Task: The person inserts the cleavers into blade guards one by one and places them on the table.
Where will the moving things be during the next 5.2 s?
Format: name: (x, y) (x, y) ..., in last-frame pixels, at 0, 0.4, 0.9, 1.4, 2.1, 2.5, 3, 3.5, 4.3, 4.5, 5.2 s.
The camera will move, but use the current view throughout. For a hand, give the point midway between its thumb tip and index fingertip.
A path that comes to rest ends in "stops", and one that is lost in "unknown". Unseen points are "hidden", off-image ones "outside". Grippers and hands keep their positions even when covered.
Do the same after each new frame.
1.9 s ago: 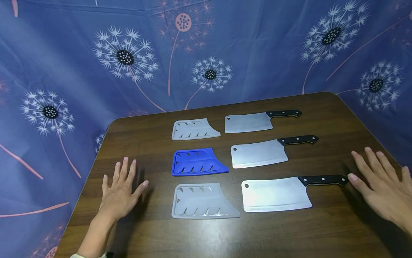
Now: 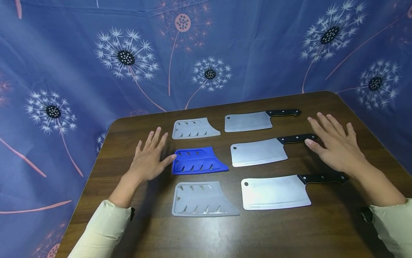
left hand: (174, 144) (181, 139) (184, 138) (187, 138) (189, 132) (191, 131) (194, 131) stops
right hand: (315, 129) (304, 127) (290, 126) (281, 122) (279, 116) stops

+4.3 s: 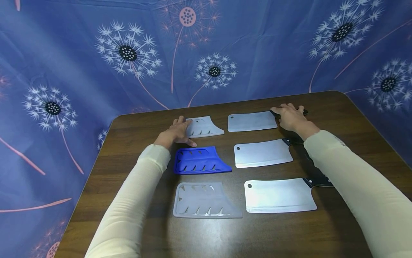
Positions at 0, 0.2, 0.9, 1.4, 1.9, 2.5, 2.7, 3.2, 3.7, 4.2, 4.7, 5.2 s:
translucent white blade guard: (198, 127) (198, 127) (199, 131) (198, 131) (201, 126) (201, 118) (199, 117) (198, 114) stops
steel cleaver with black handle: (262, 120) (262, 120) (261, 121) (262, 120) (267, 113) (272, 109) (273, 108) (273, 106) (269, 107) stops
left hand: (197, 132) (198, 131) (198, 131) (198, 132) (199, 128) (197, 120) (196, 118) (195, 116) stops
right hand: (281, 113) (282, 113) (283, 115) (285, 114) (292, 109) (301, 104) (304, 104) (306, 102) (301, 102) stops

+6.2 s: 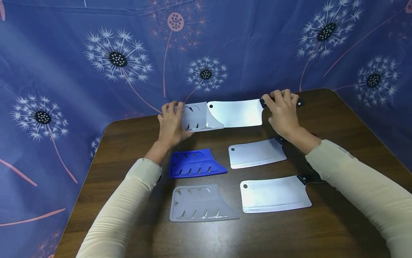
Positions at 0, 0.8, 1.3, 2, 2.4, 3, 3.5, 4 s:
translucent white blade guard: (195, 117) (195, 117) (199, 120) (201, 119) (205, 121) (213, 118) (212, 120) (213, 121)
steel cleaver with black handle: (247, 113) (246, 111) (246, 114) (243, 115) (237, 117) (227, 116) (226, 119) (226, 119)
left hand: (192, 119) (192, 119) (195, 120) (196, 120) (201, 120) (208, 118) (209, 120) (210, 122)
right hand: (274, 103) (271, 102) (271, 101) (268, 104) (263, 107) (252, 104) (250, 108) (249, 109)

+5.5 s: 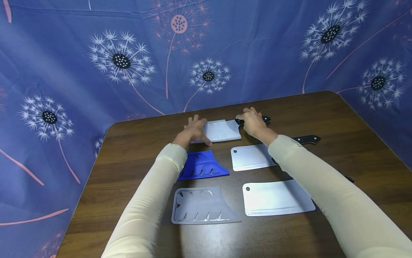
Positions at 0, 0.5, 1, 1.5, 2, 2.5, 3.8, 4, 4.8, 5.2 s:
steel cleaver with black handle: (263, 156) (263, 156) (263, 156) (263, 156) (263, 156) (263, 156) (271, 155) (271, 155) (270, 154) (270, 151)
left hand: (213, 132) (213, 133) (214, 130) (211, 132) (204, 137) (197, 146) (200, 167) stops
right hand: (247, 120) (245, 121) (244, 118) (252, 117) (265, 118) (282, 125) (300, 143) (300, 144) (302, 143) (306, 139)

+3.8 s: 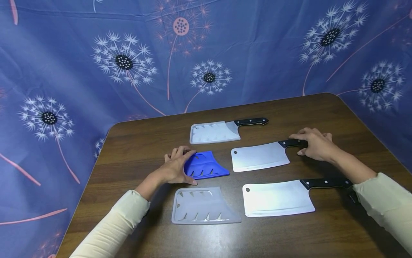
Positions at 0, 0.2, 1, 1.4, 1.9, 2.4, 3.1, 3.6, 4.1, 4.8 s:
blue blade guard: (198, 166) (198, 166) (199, 166) (200, 166) (199, 157) (198, 147) stops
steel cleaver with black handle: (271, 155) (271, 155) (270, 154) (271, 151) (270, 142) (270, 136) stops
left hand: (200, 168) (200, 168) (200, 168) (200, 168) (199, 158) (197, 151) stops
right hand: (301, 145) (300, 145) (302, 144) (306, 141) (310, 133) (312, 129) stops

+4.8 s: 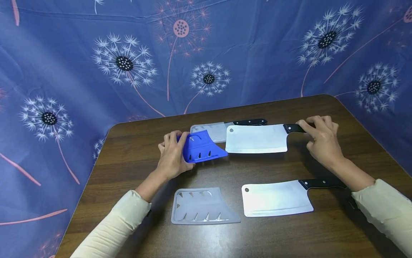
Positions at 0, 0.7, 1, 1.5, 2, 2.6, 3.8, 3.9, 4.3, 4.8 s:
blue blade guard: (197, 147) (196, 146) (202, 148) (202, 149) (210, 150) (211, 150) (213, 153) (213, 153) (213, 155) (217, 159)
steel cleaver with black handle: (269, 138) (264, 137) (260, 141) (259, 142) (252, 145) (251, 147) (252, 147) stops
left hand: (195, 150) (194, 149) (200, 149) (200, 150) (209, 151) (210, 151) (211, 155) (211, 155) (212, 158) (217, 160)
right hand: (312, 129) (306, 129) (300, 130) (301, 131) (293, 133) (291, 136) (291, 135) (291, 135) (290, 134) (287, 135)

